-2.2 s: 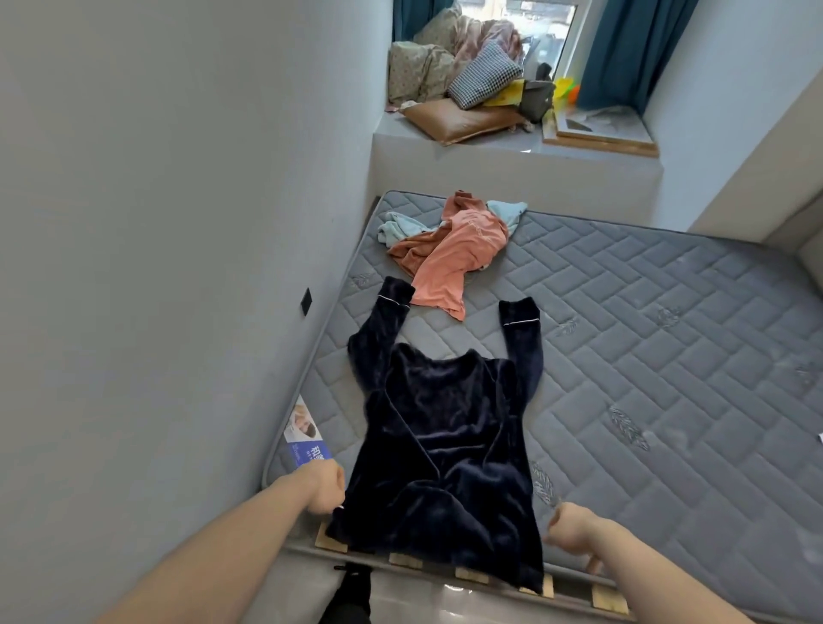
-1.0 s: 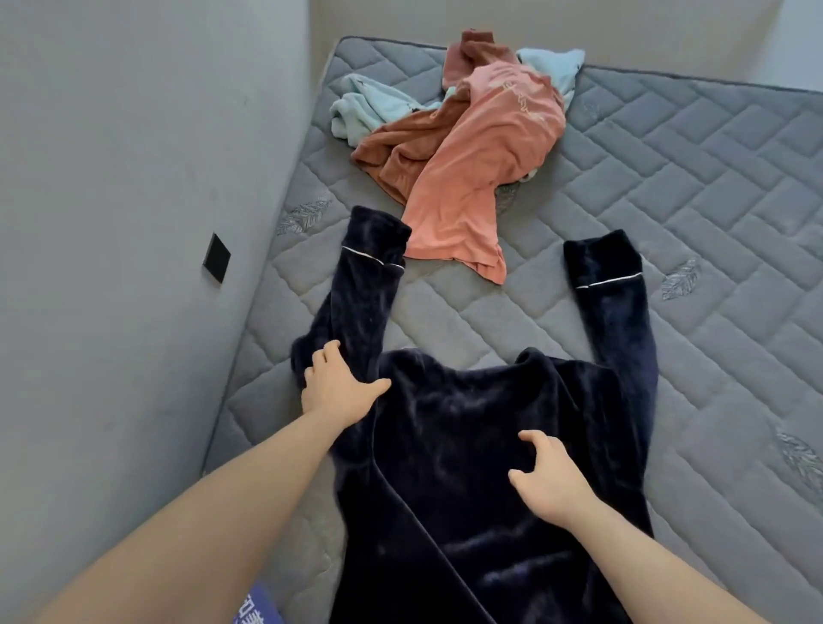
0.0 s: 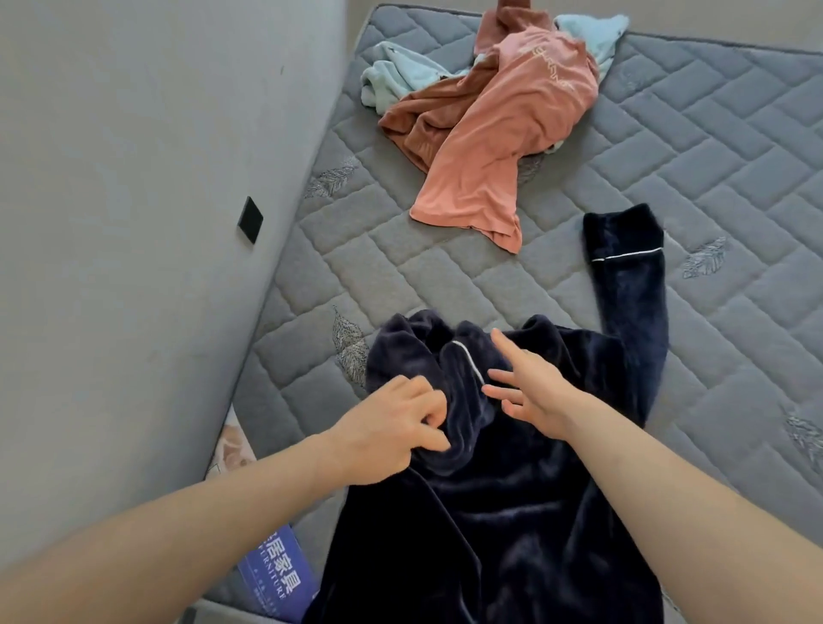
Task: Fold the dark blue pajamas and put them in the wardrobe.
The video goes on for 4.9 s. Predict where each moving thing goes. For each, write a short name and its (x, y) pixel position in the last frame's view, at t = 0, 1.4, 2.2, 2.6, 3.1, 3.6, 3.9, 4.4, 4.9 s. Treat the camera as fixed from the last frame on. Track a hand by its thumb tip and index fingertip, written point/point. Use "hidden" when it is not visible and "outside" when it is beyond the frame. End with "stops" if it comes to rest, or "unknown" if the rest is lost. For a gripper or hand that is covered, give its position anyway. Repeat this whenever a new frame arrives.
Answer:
dark blue velvet pajama top: (489, 495) (495, 498) (496, 488) (502, 479) (493, 486) (492, 491) (490, 496) (494, 505) (486, 523)
left hand: (394, 434)/(433, 448) (412, 402)/(395, 378) (422, 453)/(421, 383) (413, 453)/(422, 386) (417, 458)/(432, 387) (442, 512)/(473, 493) (419, 536)/(448, 540) (427, 555)/(341, 527) outside
right hand: (486, 334)/(514, 347) (448, 585)/(457, 592) (646, 343)/(686, 351) (638, 323)/(645, 320) (633, 497)/(610, 497) (560, 540)/(523, 485) (571, 596)/(539, 606) (583, 567)/(664, 562) outside

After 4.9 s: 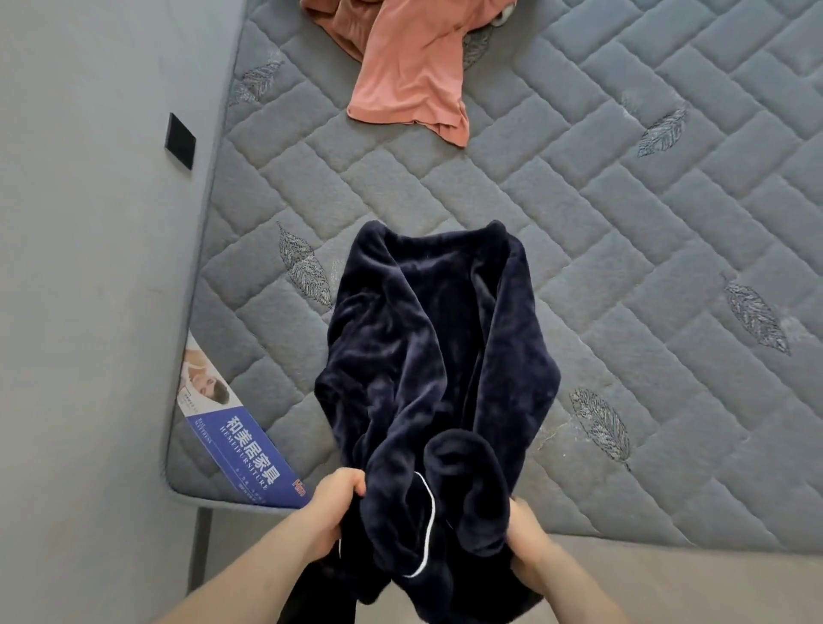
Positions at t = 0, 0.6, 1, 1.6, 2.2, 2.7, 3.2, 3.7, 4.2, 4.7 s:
dark blue velvet pajama top: (440, 405) (437, 404) (426, 402) (425, 399) (424, 370) (423, 360) (431, 309) (429, 365) (428, 388) (431, 388)
left hand: (365, 501)/(364, 493) (410, 383)/(401, 361) (449, 524)/(451, 512) (369, 294)/(335, 270) (403, 259)/(381, 247) (398, 226)/(399, 228) (373, 156)/(396, 133) (341, 343)/(378, 317) (342, 384)/(366, 362) (325, 443)/(290, 430)
right hand: (475, 514)/(475, 515) (484, 416)/(513, 386) (454, 399)/(466, 345) (493, 312)/(531, 292) (477, 288)/(489, 263) (482, 244)/(477, 236) (534, 166)/(529, 155) (521, 357)/(505, 336) (489, 408)/(484, 387) (482, 438)/(529, 409)

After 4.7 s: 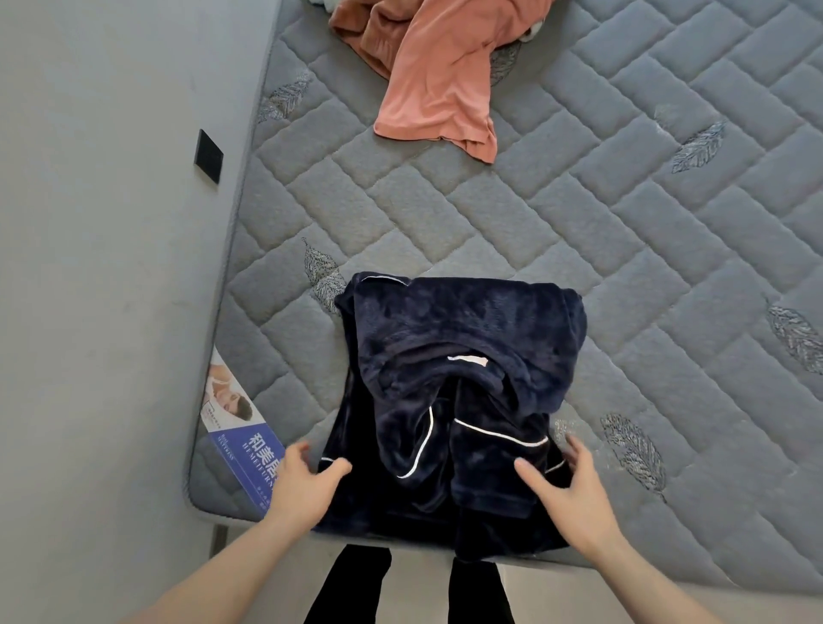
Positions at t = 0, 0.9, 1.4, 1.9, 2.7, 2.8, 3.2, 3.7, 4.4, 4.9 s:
dark blue velvet pajama top: (457, 409) (466, 397) (482, 356) (479, 310) (455, 307) (459, 302) (460, 310) (455, 323) (438, 330) (444, 334)
left hand: (349, 466)/(313, 449) (371, 421)/(386, 411) (408, 329)/(393, 317) (383, 282)/(380, 294) (413, 237)/(408, 202) (460, 259)/(459, 209) (495, 282)/(486, 271) (498, 269)/(485, 284) (479, 258)/(454, 263) (380, 287)/(372, 307)
right hand: (513, 467)/(561, 435) (562, 438)/(579, 387) (590, 384)/(575, 380) (623, 260)/(584, 270) (494, 282)/(527, 249) (494, 280)/(525, 247) (517, 297)/(524, 263) (528, 269)/(533, 269) (511, 312)/(517, 314) (519, 321)/(518, 329)

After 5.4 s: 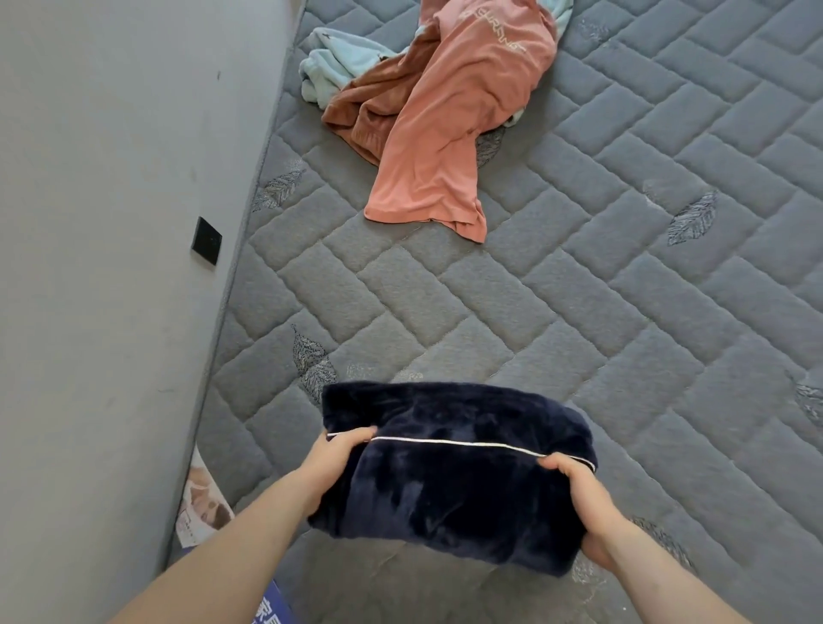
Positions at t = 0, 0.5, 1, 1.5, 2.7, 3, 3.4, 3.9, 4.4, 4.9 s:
dark blue velvet pajama top: (453, 472) (529, 593) hidden hidden hidden hidden hidden hidden hidden hidden
left hand: (383, 432)/(379, 433) (406, 545)/(401, 503) unknown
right hand: (532, 469)/(530, 468) (650, 567)/(644, 547) unknown

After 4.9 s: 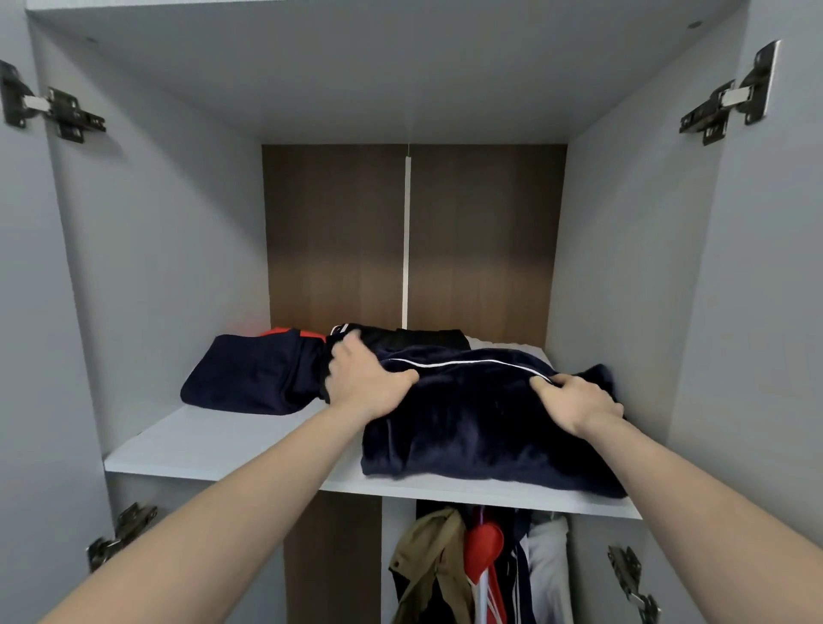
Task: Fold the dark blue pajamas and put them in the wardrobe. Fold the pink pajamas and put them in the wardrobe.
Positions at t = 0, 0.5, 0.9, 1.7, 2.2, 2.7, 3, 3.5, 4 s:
dark blue velvet pajama top: (482, 422) (504, 414) (508, 418) (583, 503) (583, 503) hidden hidden hidden hidden
left hand: (417, 373)/(360, 342) (528, 445)/(497, 390) (448, 463)/(427, 399) outside unknown
right hand: (534, 374)/(544, 377) (542, 378)/(550, 363) (537, 396)/(544, 374) outside/(428, 598) unknown

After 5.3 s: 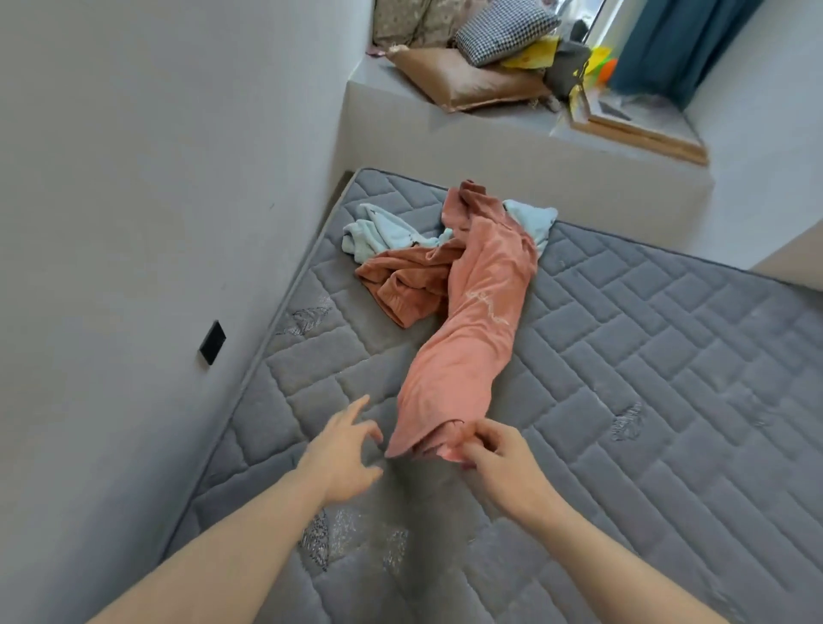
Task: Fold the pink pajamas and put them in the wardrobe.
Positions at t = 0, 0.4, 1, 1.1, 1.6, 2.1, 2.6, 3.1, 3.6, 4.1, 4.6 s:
pink pajama top: (469, 341) (489, 506) (464, 569) outside outside outside outside (684, 622) outside outside outside
left hand: (382, 470)/(380, 444) (383, 454)/(391, 462) unknown
right hand: (451, 450)/(448, 454) (746, 534)/(712, 528) unknown

